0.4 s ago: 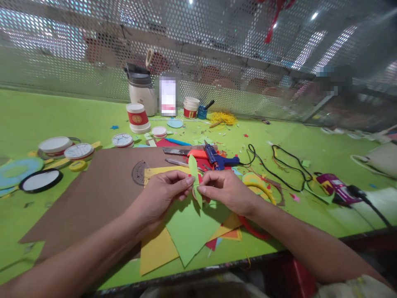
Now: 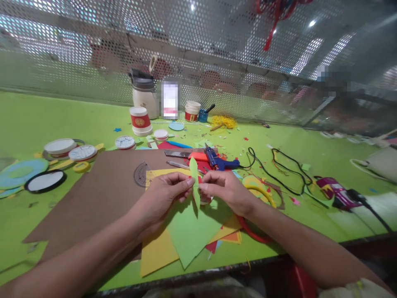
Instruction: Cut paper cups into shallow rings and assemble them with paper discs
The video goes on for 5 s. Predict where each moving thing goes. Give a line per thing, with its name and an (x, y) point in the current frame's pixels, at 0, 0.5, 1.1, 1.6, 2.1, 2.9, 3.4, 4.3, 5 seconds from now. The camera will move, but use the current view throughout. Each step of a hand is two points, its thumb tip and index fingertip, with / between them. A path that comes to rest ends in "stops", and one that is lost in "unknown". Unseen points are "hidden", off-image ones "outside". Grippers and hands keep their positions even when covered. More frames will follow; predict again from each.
green paper leaf cutout with red tab: (195, 183) (198, 185) (201, 189) (200, 186) (200, 185) (203, 194) (203, 193) (196, 193) (204, 191)
left hand: (200, 183)/(192, 189) (201, 185)/(196, 191) (206, 192)/(199, 194) (202, 183)/(197, 191) (203, 186)/(196, 190) (205, 196)/(200, 198) (204, 192)/(198, 196) (198, 190)/(195, 196) (205, 191)/(199, 194)
right hand: (197, 186)/(202, 192) (197, 185)/(201, 190) (200, 185)/(204, 188) (203, 179)/(206, 184) (204, 177)/(207, 184) (209, 197)/(210, 200) (212, 193)/(210, 202) (262, 134)/(265, 141) (202, 188)/(208, 191)

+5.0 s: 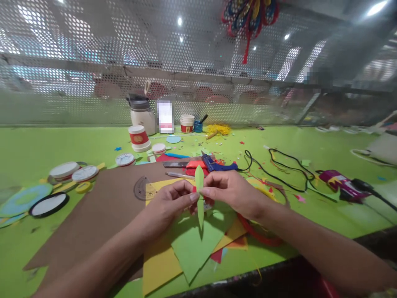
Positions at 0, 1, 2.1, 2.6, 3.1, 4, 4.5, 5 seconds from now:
green paper leaf cutout with red tab: (200, 195) (199, 194) (218, 173) (215, 174) (214, 173) (207, 180) (213, 164) (204, 176)
shallow paper cup ring with patterned white disc: (207, 201) (207, 201) (207, 201) (205, 197) (195, 177) (194, 179) (205, 183) (206, 187)
left hand: (201, 195)/(197, 199) (201, 192)/(197, 200) (201, 201)/(199, 182) (204, 208)/(201, 181) (194, 186)/(191, 170) (191, 187)/(192, 173) (190, 194)/(196, 164) (190, 198)/(197, 172)
right hand: (197, 192)/(205, 196) (196, 191)/(204, 197) (219, 174)/(224, 176) (216, 174)/(220, 177) (213, 170)/(218, 174) (206, 177)/(212, 182) (219, 168)/(220, 173) (216, 182)/(213, 185)

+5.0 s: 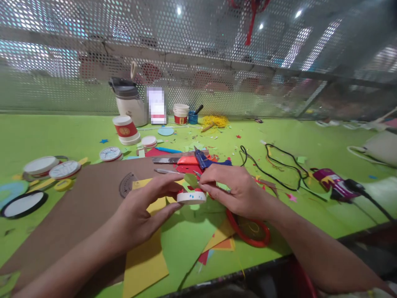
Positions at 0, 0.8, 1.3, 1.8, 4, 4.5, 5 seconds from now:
green paper leaf cutout with red tab: (191, 182) (191, 184) (196, 183) (189, 205) hidden hidden (187, 198)
shallow paper cup ring with patterned white disc: (191, 197) (194, 208) (179, 196) (166, 232) hidden hidden (176, 228)
black and blue permanent marker: (198, 110) (198, 110) (198, 110) (198, 110) hidden (196, 103) (221, 123)
left hand: (176, 204)/(184, 176) (185, 212)/(191, 198) (176, 195)/(184, 183) (174, 220)/(174, 217) unknown
right hand: (204, 189)/(200, 193) (199, 195)/(199, 199) (200, 182)/(202, 189) (191, 201)/(194, 208) unknown

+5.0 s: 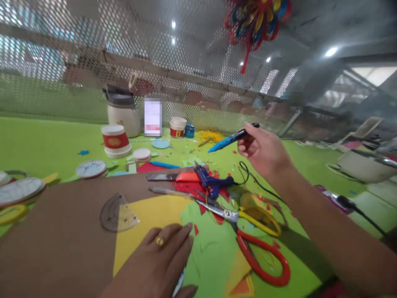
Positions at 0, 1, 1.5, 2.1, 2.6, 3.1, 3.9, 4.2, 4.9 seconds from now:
green paper leaf cutout with red tab: (191, 225) (191, 224) (188, 225) (183, 229) (182, 226) (179, 227) (176, 228) stops
black and blue permanent marker: (233, 137) (217, 195) (220, 198) (218, 199) (215, 202) (208, 203) (197, 205) (195, 207) (201, 201)
left hand: (184, 273)/(197, 240) (188, 272)/(199, 250) (184, 276)/(197, 242) (188, 285)/(196, 247) (179, 288)/(192, 244) (176, 280)/(189, 244) (182, 277)/(189, 245) (184, 272)/(189, 245) (185, 279)/(189, 251)
right hand: (241, 126)/(238, 135) (218, 199)/(217, 193) (222, 200)/(220, 193) (220, 199)/(219, 194) (217, 204)/(215, 198) (209, 204)/(207, 199) (198, 206)/(197, 200) (198, 208)/(197, 202) (204, 203)/(202, 196)

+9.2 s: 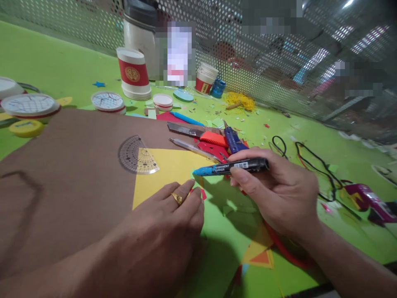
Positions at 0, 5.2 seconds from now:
right hand: (232, 175)/(230, 164) (240, 169)/(237, 158)

